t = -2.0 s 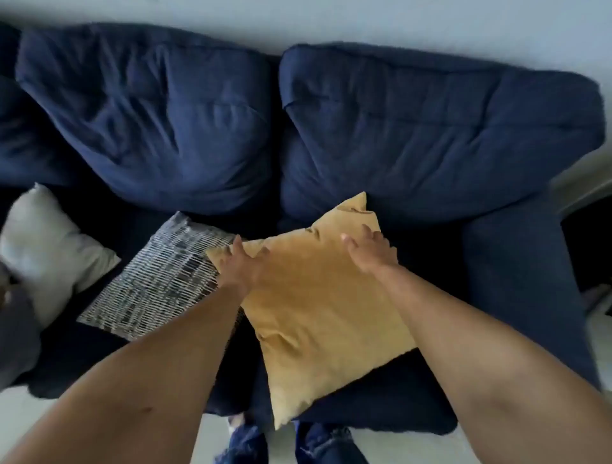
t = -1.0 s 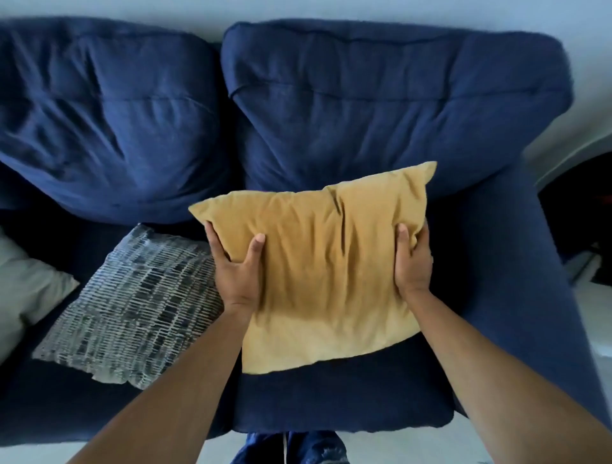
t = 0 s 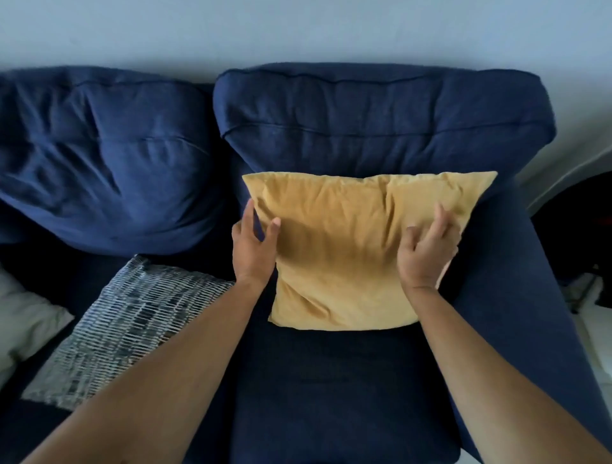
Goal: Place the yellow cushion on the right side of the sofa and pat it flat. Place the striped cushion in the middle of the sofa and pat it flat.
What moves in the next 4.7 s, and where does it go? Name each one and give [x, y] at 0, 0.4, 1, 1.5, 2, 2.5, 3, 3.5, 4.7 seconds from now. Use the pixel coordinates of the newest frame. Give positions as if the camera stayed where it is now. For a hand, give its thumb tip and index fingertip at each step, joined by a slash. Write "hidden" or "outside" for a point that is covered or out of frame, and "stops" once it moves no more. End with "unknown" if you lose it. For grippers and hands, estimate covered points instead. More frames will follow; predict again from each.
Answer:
yellow cushion: [356, 249] [378, 250] stops
black and white striped cushion: [129, 330] [129, 330] [137, 344] [66, 279] [88, 256] [86, 235] [91, 235] [84, 232] [125, 234]
left hand: [277, 217]/[250, 197] [167, 256]/[173, 249] [116, 283]/[99, 279] [27, 266]/[21, 251] [22, 208]/[48, 215] [10, 189]/[25, 192] [2, 184]/[10, 191] outside [79, 202]/[70, 176]
right hand: [413, 226]/[436, 205] [263, 252]/[256, 245] [194, 296]/[236, 292] [134, 253]/[179, 230] [155, 207]/[176, 205] [162, 188]/[184, 184] [182, 187]/[176, 196] [159, 177]/[176, 165] [118, 210]/[118, 180]

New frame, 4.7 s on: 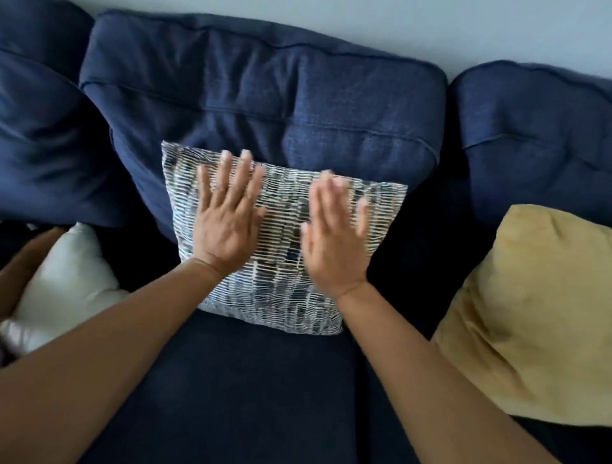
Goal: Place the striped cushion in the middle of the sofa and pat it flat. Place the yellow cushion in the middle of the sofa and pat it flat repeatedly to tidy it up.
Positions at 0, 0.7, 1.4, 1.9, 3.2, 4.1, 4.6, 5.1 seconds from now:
yellow cushion: [545, 316] [545, 316] [574, 323] [595, 325] outside outside outside outside
left hand: [259, 201]/[255, 165] [289, 224]/[292, 202] [549, 257]/[505, 246] [558, 241]/[555, 239] outside [555, 216]/[496, 210] [531, 211]/[514, 220] outside/[609, 227]
right hand: [308, 220]/[320, 181] [381, 256]/[377, 232] outside outside outside outside outside outside

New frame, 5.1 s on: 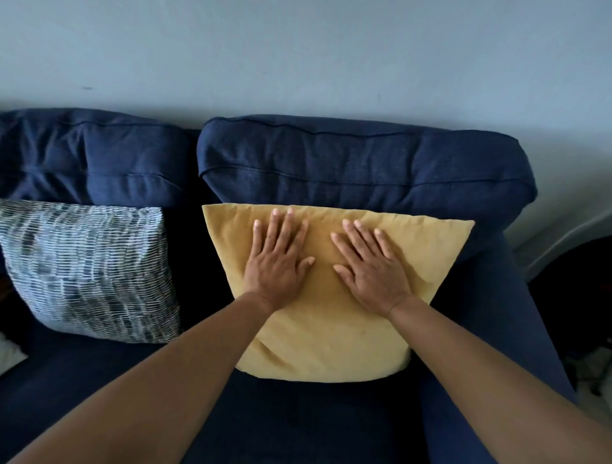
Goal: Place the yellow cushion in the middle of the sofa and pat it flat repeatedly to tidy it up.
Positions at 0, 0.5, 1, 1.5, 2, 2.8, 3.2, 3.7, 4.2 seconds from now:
left hand: [310, 255]/[301, 221] [306, 240]/[295, 217] [286, 199]/[277, 209] [290, 225]/[272, 209] [279, 227]/[245, 221] [272, 209]/[266, 214] [275, 203]/[267, 207] [232, 254]/[214, 247] [237, 234]/[203, 220]
right hand: [339, 264]/[339, 232] [366, 244]/[371, 225] [391, 215]/[390, 217] [364, 241]/[380, 229] [350, 245]/[385, 243] [381, 226]/[373, 222] [389, 232]/[383, 223] [439, 262]/[445, 260] [444, 258]/[472, 250]

